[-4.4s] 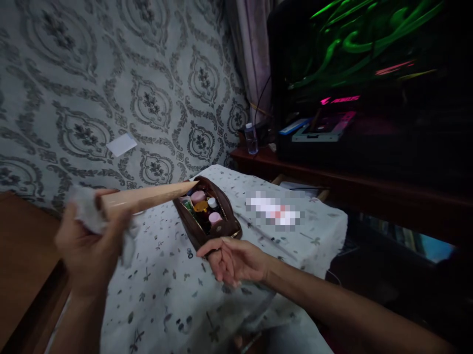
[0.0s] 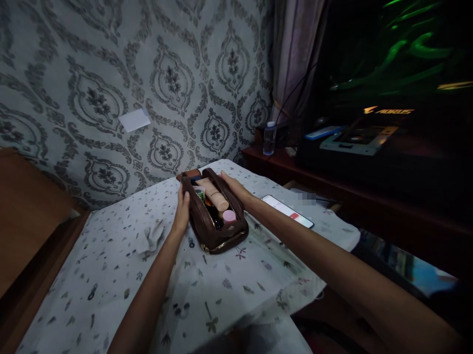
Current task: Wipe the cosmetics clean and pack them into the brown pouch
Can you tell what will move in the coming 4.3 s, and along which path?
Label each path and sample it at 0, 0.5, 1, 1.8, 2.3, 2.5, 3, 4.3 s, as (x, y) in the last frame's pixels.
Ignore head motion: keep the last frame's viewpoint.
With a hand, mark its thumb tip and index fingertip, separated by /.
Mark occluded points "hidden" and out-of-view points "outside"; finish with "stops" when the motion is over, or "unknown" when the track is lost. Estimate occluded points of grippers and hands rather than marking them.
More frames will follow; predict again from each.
peach cosmetic tube: (214, 194) (211, 190) (210, 187) (207, 186) (211, 191) (212, 190) (210, 188) (210, 193)

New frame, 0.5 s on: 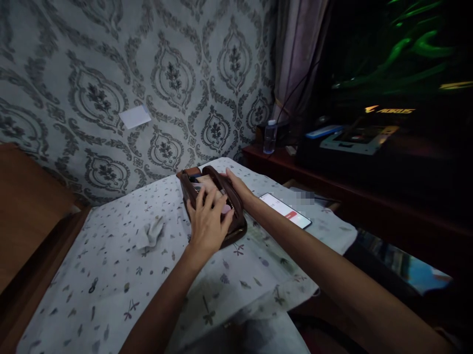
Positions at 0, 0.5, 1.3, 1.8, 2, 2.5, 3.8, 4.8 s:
left hand: (229, 209)/(228, 196) (227, 207)/(225, 198) (222, 196)/(220, 192) (234, 212)/(220, 188) (236, 215)/(221, 186) (223, 205)/(217, 188) (222, 209)/(201, 180) (229, 214)/(215, 188)
right hand: (225, 167)/(215, 177) (220, 172)/(214, 179) (209, 178)/(206, 176) (211, 176)/(209, 175) (211, 176)/(209, 175) (212, 184)/(212, 175) (214, 188)/(206, 184) (216, 186)/(215, 189)

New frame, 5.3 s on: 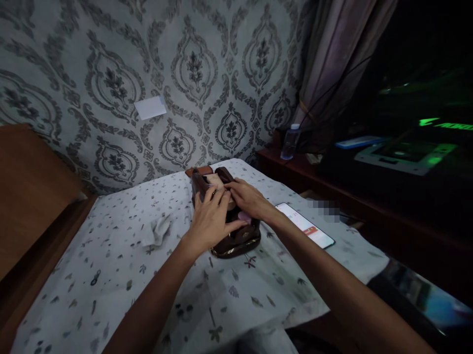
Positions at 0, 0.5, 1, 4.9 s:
left hand: (244, 219)/(231, 193) (232, 218)/(234, 195) (209, 201)/(213, 182) (217, 189)/(232, 179)
right hand: (230, 190)/(222, 188) (220, 199)/(221, 188) (215, 199)/(221, 188) unknown

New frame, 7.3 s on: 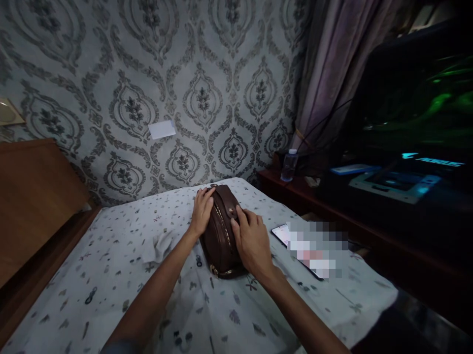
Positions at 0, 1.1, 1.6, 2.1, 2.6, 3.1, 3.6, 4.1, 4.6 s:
right hand: (235, 219)/(235, 207) (218, 232)/(228, 206) stops

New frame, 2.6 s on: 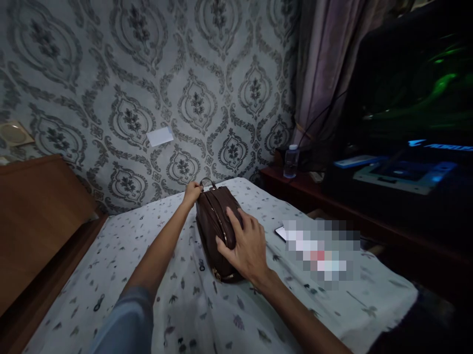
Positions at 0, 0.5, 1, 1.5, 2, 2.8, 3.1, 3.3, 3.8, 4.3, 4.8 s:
left hand: (205, 184)/(203, 185) (220, 186)/(214, 186) (217, 186)/(213, 187) (214, 179)/(212, 182) (205, 182)/(202, 183) (206, 182)/(207, 180) unknown

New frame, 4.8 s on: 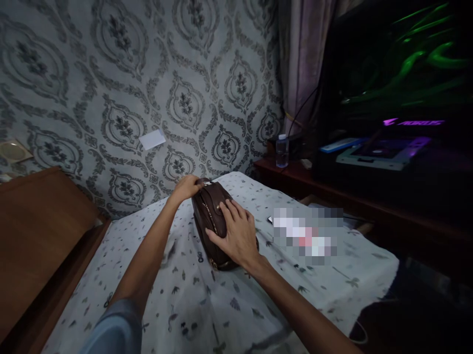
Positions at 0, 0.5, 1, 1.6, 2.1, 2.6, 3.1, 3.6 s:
left hand: (202, 185)/(200, 188) (214, 177)/(214, 180) (215, 178)/(214, 183) (201, 185)/(194, 190) (203, 187)/(199, 195) (219, 183)/(217, 184) (217, 181)/(215, 187) (221, 183)/(215, 190)
right hand: (209, 226)/(219, 204) (207, 227)/(216, 206) (207, 228)/(216, 206) (209, 226)/(219, 205) (208, 226)/(218, 204) (209, 226)/(219, 205) (221, 225)/(223, 210) (226, 224)/(222, 209)

